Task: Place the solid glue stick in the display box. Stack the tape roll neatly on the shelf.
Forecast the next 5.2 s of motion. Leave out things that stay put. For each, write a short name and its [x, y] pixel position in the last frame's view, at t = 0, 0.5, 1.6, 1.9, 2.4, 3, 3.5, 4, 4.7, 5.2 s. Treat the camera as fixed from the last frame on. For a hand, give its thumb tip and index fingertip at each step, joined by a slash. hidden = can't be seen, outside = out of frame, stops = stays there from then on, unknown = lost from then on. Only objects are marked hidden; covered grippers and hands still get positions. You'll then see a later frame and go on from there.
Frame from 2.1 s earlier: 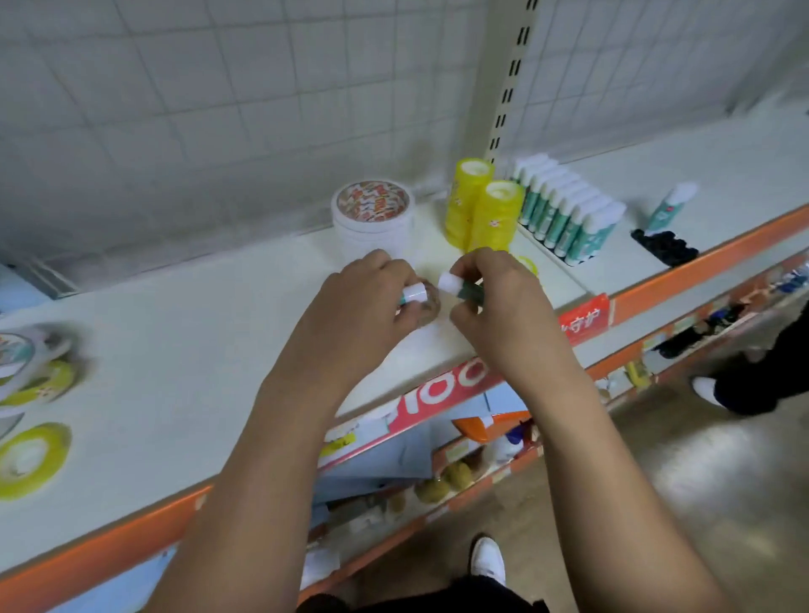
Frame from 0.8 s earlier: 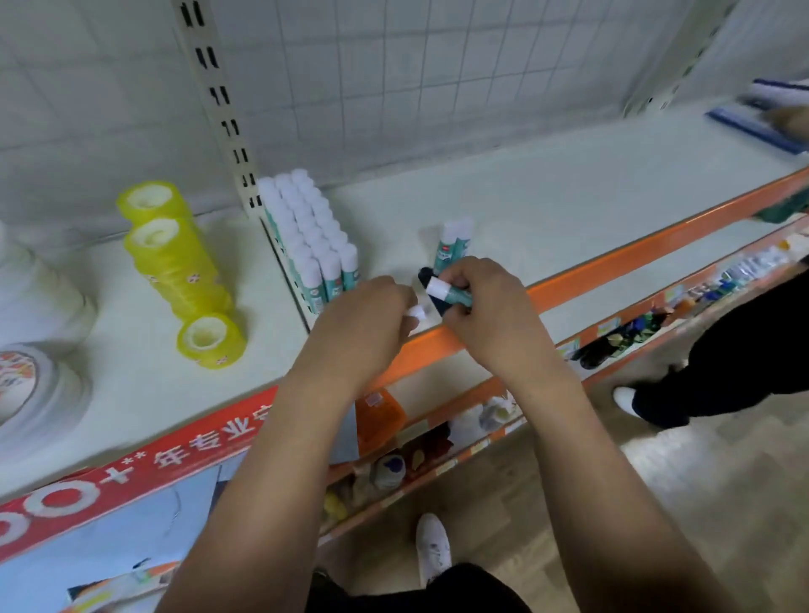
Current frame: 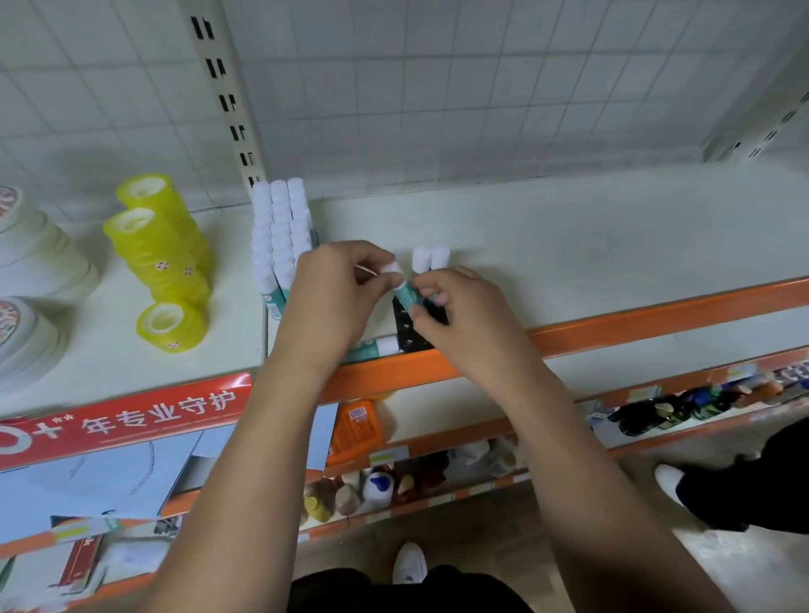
green glue stick with white cap: [372, 349] [372, 349] [377, 349] [402, 305] [445, 282] [437, 282] stops
green glue stick with white cap: [402, 287] [397, 273] stops
left hand: [401, 274]/[395, 261] [399, 253]/[401, 235] [373, 345]/[387, 337] [389, 313]/[394, 304] [419, 316]/[420, 302] [418, 324]/[422, 311] [410, 312]/[407, 306] [77, 377]/[78, 378] outside outside
right hand: [417, 305]/[412, 283] [427, 313]/[419, 299] [416, 315]/[407, 301] [404, 307]/[415, 301] [452, 270]/[458, 255] [439, 277]/[452, 262] [444, 270]/[456, 237] [140, 358]/[126, 345] outside outside

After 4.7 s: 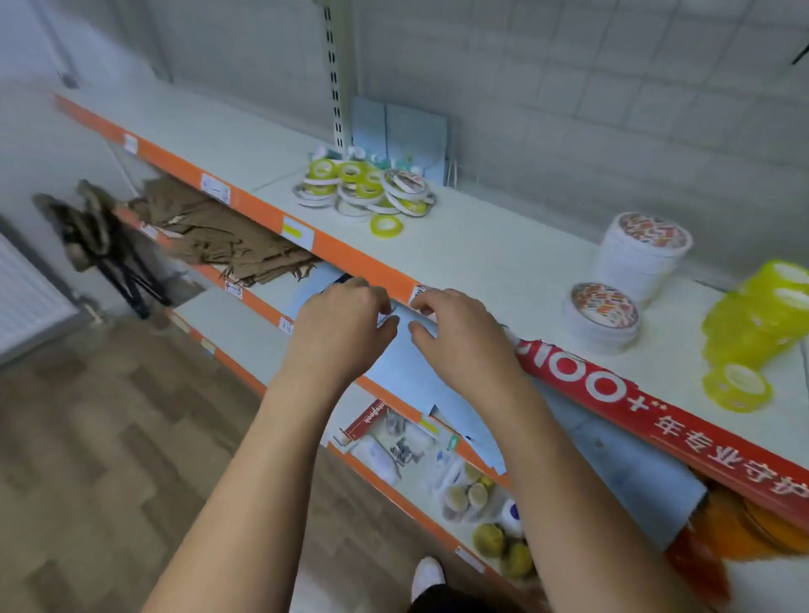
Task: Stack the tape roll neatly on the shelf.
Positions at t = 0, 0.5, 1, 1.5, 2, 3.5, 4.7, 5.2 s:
white tape roll with orange-printed core: [404, 182] [404, 182] [402, 177] [441, 194] [454, 205] [604, 289] [602, 310] [606, 310]
white tape roll with orange-printed core: hidden hidden hidden [417, 190] [419, 193] [555, 248] [608, 296] [613, 297]
left hand: [394, 309]/[387, 302] [372, 202]/[370, 196] [367, 173]/[375, 170] [424, 182]/[418, 176] [427, 203]/[420, 192] [555, 274]/[578, 232] [593, 330]/[598, 291] [603, 335]/[586, 297]
right hand: [416, 320]/[414, 303] [394, 203]/[398, 195] [379, 188]/[403, 169] [414, 197]/[450, 178] [430, 209]/[464, 188] [558, 290]/[617, 273] [593, 340]/[616, 320] [589, 342]/[625, 325]

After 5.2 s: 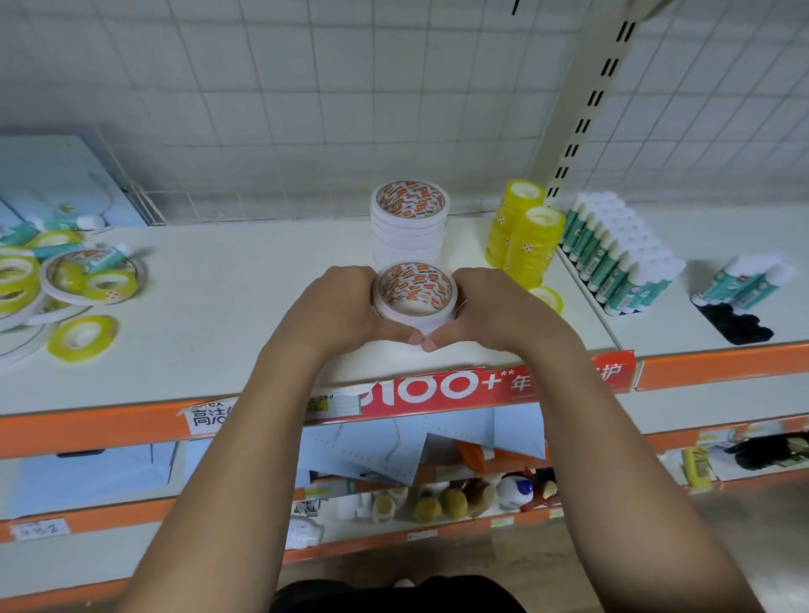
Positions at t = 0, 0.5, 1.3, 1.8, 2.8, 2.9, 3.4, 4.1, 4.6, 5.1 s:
small yellow tape roll: [82, 336] [82, 336] [90, 333] [95, 331] [271, 323] [338, 327] [520, 308] [532, 285] [542, 294] [541, 292]
small yellow tape roll: [110, 286] [110, 286] [110, 286] [103, 280] [332, 296] [395, 305] [581, 315] [550, 299] [538, 310] [537, 307]
left hand: [428, 338]/[390, 302] [411, 351]/[387, 304] [112, 331]/[108, 320] [89, 348]/[100, 314] [279, 346]/[288, 311] [347, 352]/[356, 316] [537, 330]/[535, 300] [549, 304]/[539, 274] [559, 321]/[541, 265] [549, 313]/[522, 296]
right hand: [419, 349]/[437, 307] [428, 355]/[446, 308] [147, 321]/[145, 312] [100, 298]/[104, 283] [299, 310]/[319, 272] [371, 323]/[387, 287] [572, 325]/[588, 286] [552, 318]/[563, 277] [546, 321]/[550, 300] [544, 320]/[547, 309]

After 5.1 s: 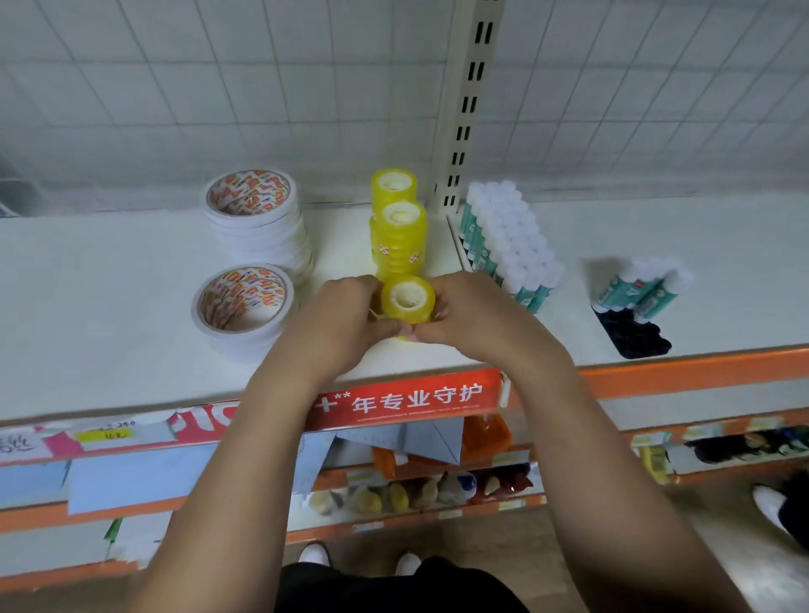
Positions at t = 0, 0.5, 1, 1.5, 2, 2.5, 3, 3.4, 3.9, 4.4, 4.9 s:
small yellow tape roll: [408, 298] [406, 296] hidden hidden hidden hidden hidden [425, 297] [425, 297] hidden hidden
small yellow tape roll: outside outside outside outside outside outside outside outside outside [315, 283] [368, 273]
small yellow tape roll: outside outside outside outside outside outside outside outside [130, 314] [410, 289] [412, 288]
left hand: [407, 324]/[387, 303] [404, 329]/[382, 316] [291, 358]/[270, 364] outside outside outside outside outside [13, 316]/[38, 281] [341, 303]/[341, 256] [399, 288]/[375, 251]
right hand: [399, 333]/[410, 319] [405, 343]/[416, 312] [303, 329]/[303, 311] outside outside outside outside outside [81, 335]/[125, 284] [382, 306]/[417, 248] [401, 313]/[426, 249]

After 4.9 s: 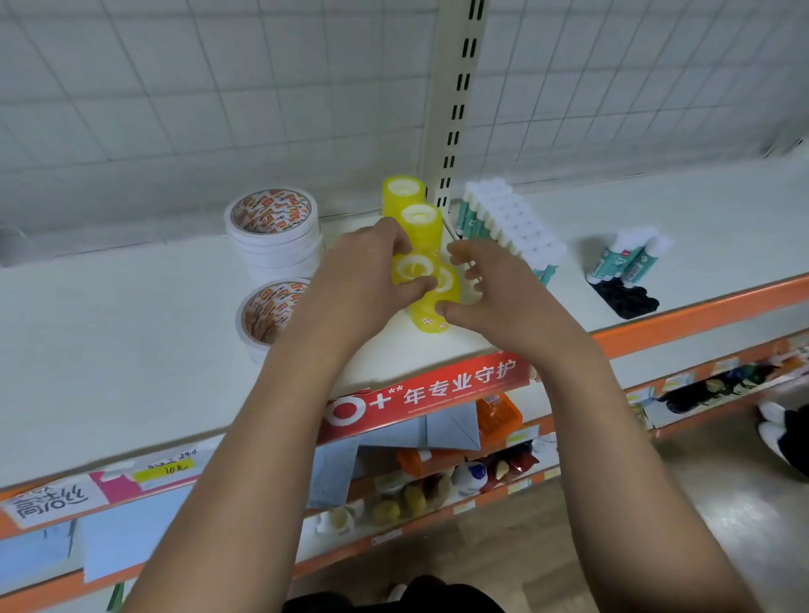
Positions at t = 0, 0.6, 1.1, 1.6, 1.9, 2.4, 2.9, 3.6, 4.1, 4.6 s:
small yellow tape roll: [413, 269] [435, 278] [438, 277] [388, 293] [345, 306] hidden hidden hidden hidden hidden
left hand: [436, 281]/[407, 251] [443, 299]/[413, 264] [442, 297]/[412, 286] [319, 307]/[310, 302] outside outside outside outside outside outside
right hand: [436, 306]/[447, 245] [434, 308]/[442, 289] [430, 313]/[453, 297] [364, 324]/[352, 323] [54, 385]/[52, 384] outside outside outside outside outside

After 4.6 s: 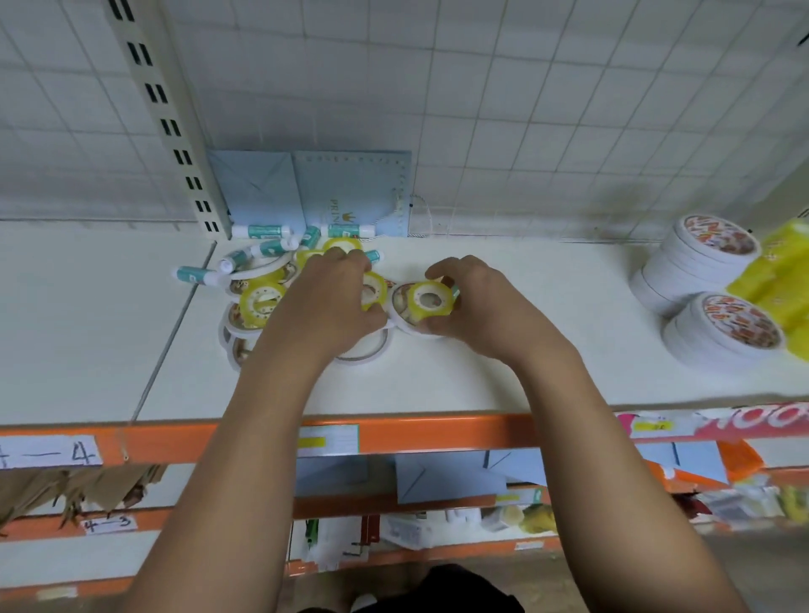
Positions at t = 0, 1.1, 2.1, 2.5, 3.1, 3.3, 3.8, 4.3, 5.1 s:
small yellow tape roll: [370, 292] outside outside outside outside outside outside hidden hidden
small yellow tape roll: [430, 301] outside outside outside outside outside outside hidden hidden
left hand: [382, 304]/[369, 263] outside outside outside/[800, 335] [785, 330]/[766, 327] [791, 335]/[768, 328] outside/[808, 345] [439, 411]/[430, 407] [372, 324]/[354, 288]
right hand: [419, 323]/[426, 276] outside outside outside outside outside outside [465, 395]/[446, 380] [429, 302]/[407, 311]

